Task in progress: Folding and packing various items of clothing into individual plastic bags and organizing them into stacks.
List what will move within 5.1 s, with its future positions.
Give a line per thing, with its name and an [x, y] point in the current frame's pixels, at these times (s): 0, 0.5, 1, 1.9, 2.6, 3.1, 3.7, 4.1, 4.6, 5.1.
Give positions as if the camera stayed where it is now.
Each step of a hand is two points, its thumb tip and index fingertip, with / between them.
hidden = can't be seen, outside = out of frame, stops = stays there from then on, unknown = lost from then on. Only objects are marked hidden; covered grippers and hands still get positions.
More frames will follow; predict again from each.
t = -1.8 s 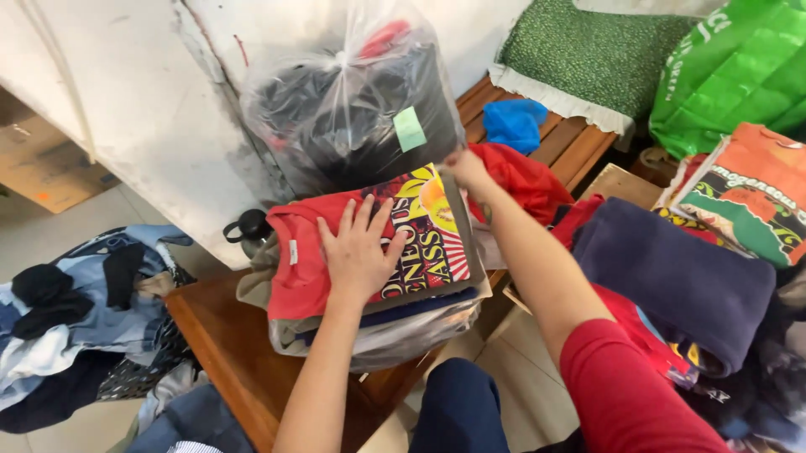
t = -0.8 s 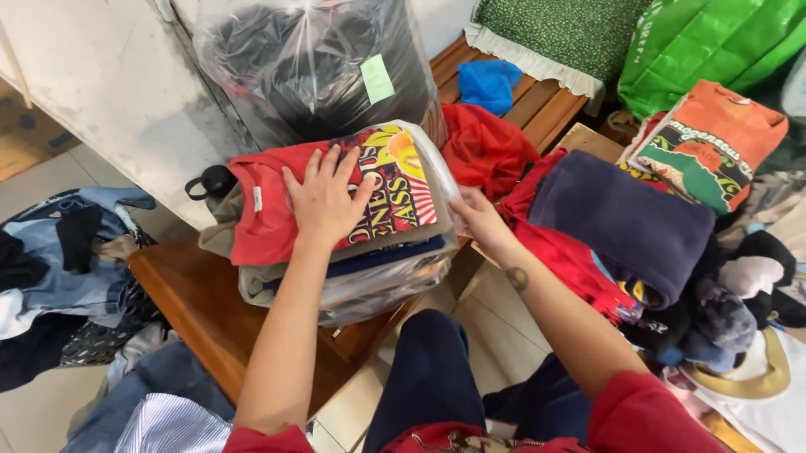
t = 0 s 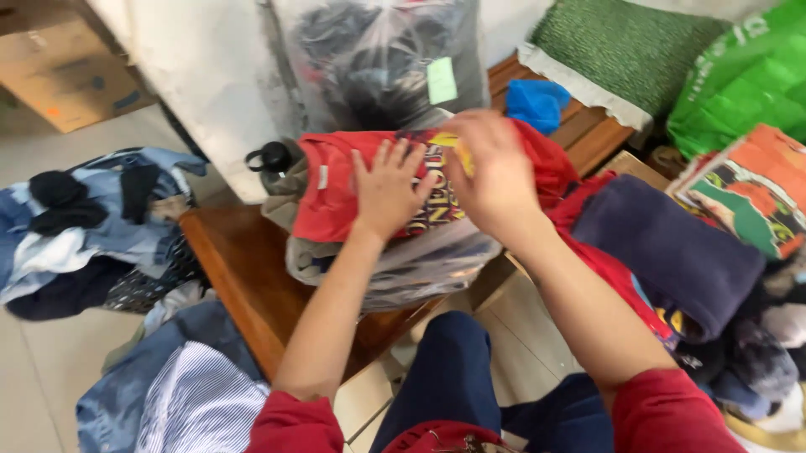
open clear plastic bag: [397, 245] [404, 229] [407, 232] [418, 232] [392, 190] [393, 185] [405, 186] stops
white jersey with gold collar: [778, 428] [778, 428] [778, 428] [778, 428] [778, 428] [778, 428] [778, 428] [778, 428] [778, 428] outside
left hand: [430, 179]/[422, 150] [384, 262]/[386, 239] [293, 264]/[282, 256] [292, 192]/[295, 194] [282, 119]/[289, 106] [270, 168]/[291, 132] [388, 157]/[373, 137] [397, 148]/[379, 134] [415, 165]/[391, 144] [581, 320]/[593, 306]
right hand: [445, 149]/[443, 127] [371, 174]/[377, 145] [375, 179]/[384, 148] [387, 193]/[391, 154] [383, 197]/[386, 154] [334, 213]/[331, 167] [402, 162]/[411, 136] [423, 169]/[429, 134] [614, 423]/[595, 401] outside

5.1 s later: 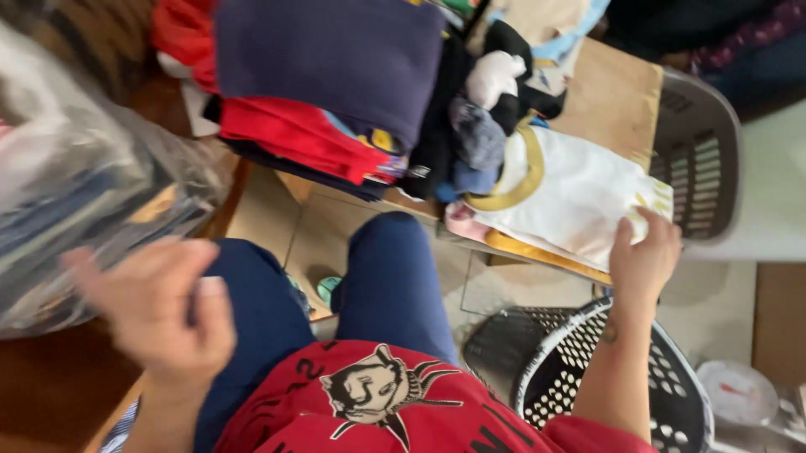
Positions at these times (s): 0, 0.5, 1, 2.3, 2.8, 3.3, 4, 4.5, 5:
white jersey with gold collar: [573, 191] [581, 171] [587, 176] [595, 225] [582, 248] [118, 257] outside outside outside
left hand: [203, 275]/[205, 252] [492, 291]/[499, 298] [510, 174]/[544, 191] [545, 174]/[542, 186] [526, 241]/[519, 223] [54, 299]/[51, 269] outside outside outside
right hand: [623, 226]/[634, 214] [658, 225]/[655, 218] [699, 249]/[698, 231] [684, 266]/[674, 254] unknown

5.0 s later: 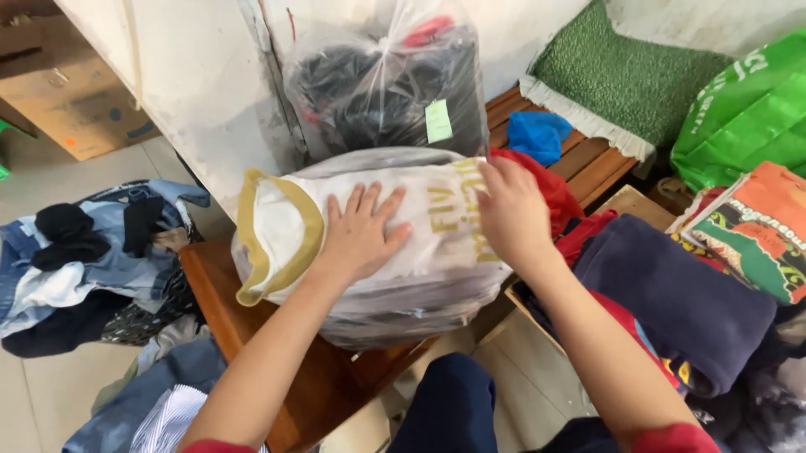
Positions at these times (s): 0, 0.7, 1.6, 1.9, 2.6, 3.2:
open clear plastic bag: [397, 289] [410, 285] [419, 278] [440, 277] [436, 283] [415, 282]
white jersey with gold collar: [371, 229] [375, 232] [381, 230] [379, 235] [379, 240] [365, 246]
left hand: [407, 228]/[401, 193] [472, 217]/[464, 185] [483, 201]/[494, 198] [499, 203]/[504, 210] [484, 252]/[506, 232] [401, 348]/[398, 306]
right hand: [480, 201]/[477, 169] [494, 222]/[489, 198] [548, 267]/[516, 232] [552, 251]/[541, 238] [577, 243]/[562, 237] [385, 244]/[371, 232]

